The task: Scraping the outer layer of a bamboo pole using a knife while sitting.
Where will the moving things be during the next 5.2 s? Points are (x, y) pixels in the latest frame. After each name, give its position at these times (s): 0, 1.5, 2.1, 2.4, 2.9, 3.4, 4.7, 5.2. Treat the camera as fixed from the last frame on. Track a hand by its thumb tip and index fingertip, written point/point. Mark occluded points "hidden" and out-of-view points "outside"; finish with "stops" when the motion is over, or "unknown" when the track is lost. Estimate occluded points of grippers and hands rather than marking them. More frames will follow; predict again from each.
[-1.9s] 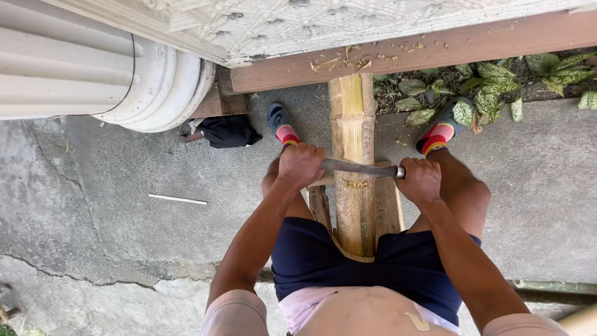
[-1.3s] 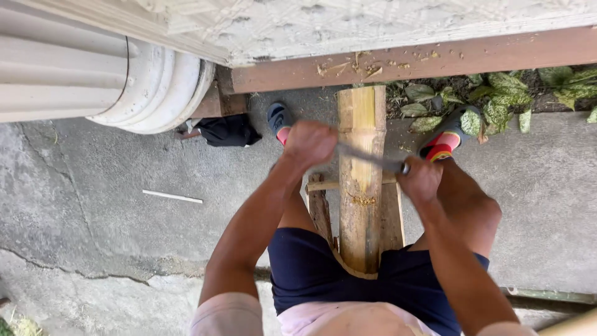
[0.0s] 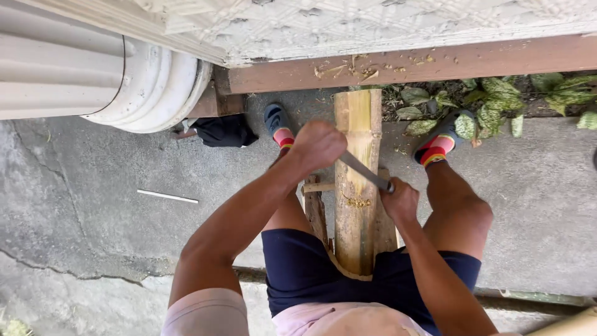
long steel knife with dark handle: (368, 173) (370, 170) (371, 175) (372, 154) (370, 149) (375, 139) (391, 161) (386, 148)
left hand: (328, 145)/(321, 152) (326, 148)/(318, 153) (325, 142)/(318, 149) (330, 131)/(321, 135) (328, 125)/(320, 133) (332, 116)/(323, 122) (331, 171)/(328, 167) (334, 167)/(332, 167)
right hand: (385, 186)/(391, 188) (389, 180)/(396, 182) (389, 178)/(396, 183) (389, 170)/(396, 171) (386, 168)/(390, 168) (395, 156)/(403, 154) (429, 149)/(451, 163) (427, 122)/(435, 137)

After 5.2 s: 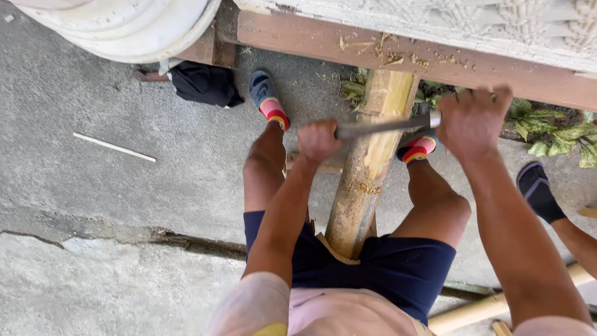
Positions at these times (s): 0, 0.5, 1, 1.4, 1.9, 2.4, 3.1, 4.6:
long steel knife with dark handle: (399, 125) (399, 120) (398, 118) (397, 104) (403, 105) (392, 125) (401, 97) (408, 100)
left hand: (336, 136)/(333, 135) (346, 135)/(337, 134) (343, 136)/(335, 136) (337, 114)/(331, 112) (342, 117)/(336, 118) (344, 136)/(333, 141) (340, 128)/(335, 128) (343, 116)/(338, 117)
right hand: (449, 107)/(453, 122) (463, 101)/(457, 107) (454, 96)/(456, 111) (449, 86)/(447, 86) (453, 90)/(460, 98) (443, 95)/(444, 112) (456, 94)/(454, 99) (461, 98)/(462, 104)

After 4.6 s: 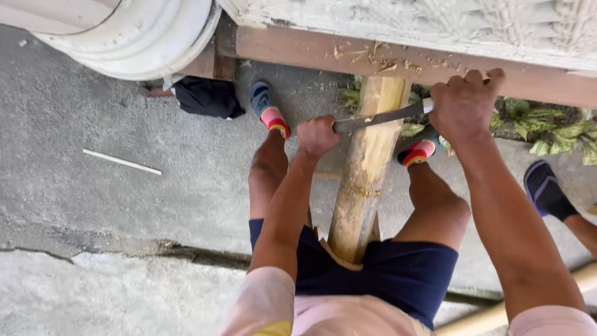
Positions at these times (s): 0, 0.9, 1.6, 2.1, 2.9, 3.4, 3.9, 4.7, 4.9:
long steel knife with dark handle: (396, 114) (393, 127) (404, 95) (396, 92) (392, 107) (389, 109) (392, 168) (395, 133) (385, 168)
left hand: (337, 132)/(332, 133) (330, 129)/(327, 126) (357, 95)/(337, 88) (367, 90)/(345, 81) (360, 107)/(340, 102) (357, 111)/(336, 109) (366, 167)/(345, 159) (377, 133)/(356, 122) (368, 168)/(345, 158)
right hand: (445, 109)/(446, 114) (437, 116)/(440, 127) (421, 115)/(442, 106) (396, 94)/(417, 99) (392, 110)/(412, 115) (389, 113)/(412, 121) (394, 170)/(412, 177) (398, 138)/(408, 142) (384, 169)/(395, 175)

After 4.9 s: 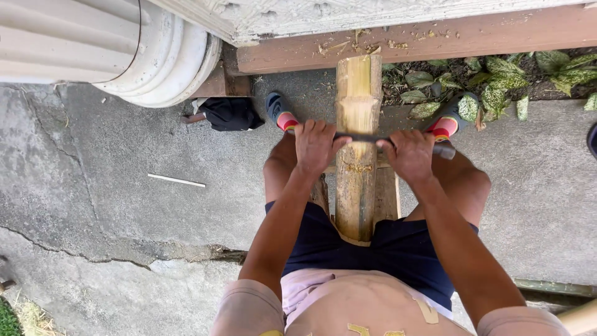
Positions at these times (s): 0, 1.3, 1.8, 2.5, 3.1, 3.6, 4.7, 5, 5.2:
long steel knife with dark handle: (375, 140) (373, 104) (377, 64) (375, 76) (373, 66) (380, 117) (387, 70) (380, 131) (383, 88)
left hand: (351, 141)/(331, 136) (360, 103)/(340, 102) (363, 59)/(344, 55) (360, 74)/(340, 70) (359, 64)/(338, 60) (366, 115)/(349, 114) (365, 62)/(356, 65) (364, 130)/(346, 128) (369, 86)/(351, 84)
right hand: (377, 141)/(394, 147) (382, 109)/(389, 112) (383, 70)/(396, 80) (380, 82)/(392, 95) (381, 74)/(392, 85) (388, 124)/(396, 128) (396, 84)/(400, 92) (390, 138)/(402, 142) (398, 95)/(405, 104)

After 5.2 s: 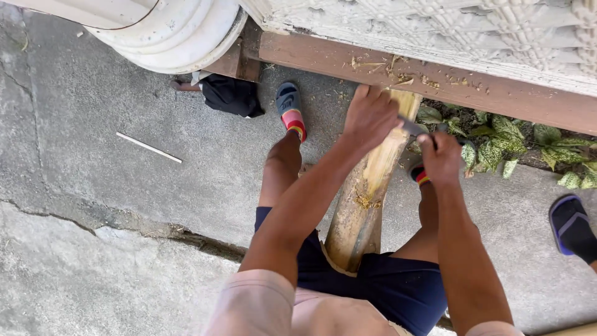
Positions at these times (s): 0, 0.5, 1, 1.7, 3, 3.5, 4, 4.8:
long steel knife with dark handle: (410, 127) (407, 141) (414, 108) (415, 110) (419, 97) (406, 123) (402, 121) (412, 104)
left hand: (401, 124)/(382, 116) (369, 114)/(361, 115) (384, 81)/(379, 80) (388, 78)/(384, 81) (391, 73)/(389, 76) (366, 104)/(364, 104) (364, 105)/(362, 106) (374, 82)/(369, 89)
right hand: (421, 136)/(424, 145) (422, 160)/(438, 147) (423, 130)/(429, 130) (425, 130)/(429, 127) (434, 115)/(439, 116) (422, 137)/(430, 132) (423, 133)/(423, 126) (432, 115)/(430, 110)

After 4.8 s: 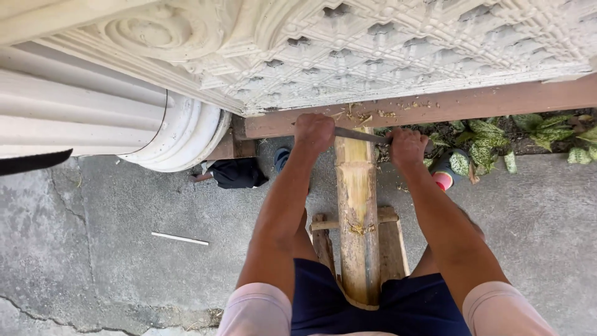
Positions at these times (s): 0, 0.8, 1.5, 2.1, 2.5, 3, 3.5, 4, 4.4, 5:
long steel knife with dark handle: (368, 137) (363, 139) (371, 172) (373, 164) (377, 221) (370, 157) (371, 166) (372, 163) (372, 177) (372, 184)
left hand: (324, 132)/(323, 137) (329, 135)/(325, 135) (330, 174)/(327, 172) (328, 172)/(323, 170) (332, 223)/(329, 221) (331, 164)/(321, 153) (340, 167)/(322, 166) (344, 163)/(326, 161) (351, 173)/(335, 165) (341, 186)/(325, 184)
right hand: (393, 140)/(391, 136) (398, 141)/(392, 136) (404, 165)/(403, 164) (396, 150)/(406, 158) (398, 207)/(406, 212) (385, 164)/(389, 146) (381, 171)/(402, 173) (383, 172)/(402, 177) (386, 189)/(400, 192) (384, 189)/(406, 200)

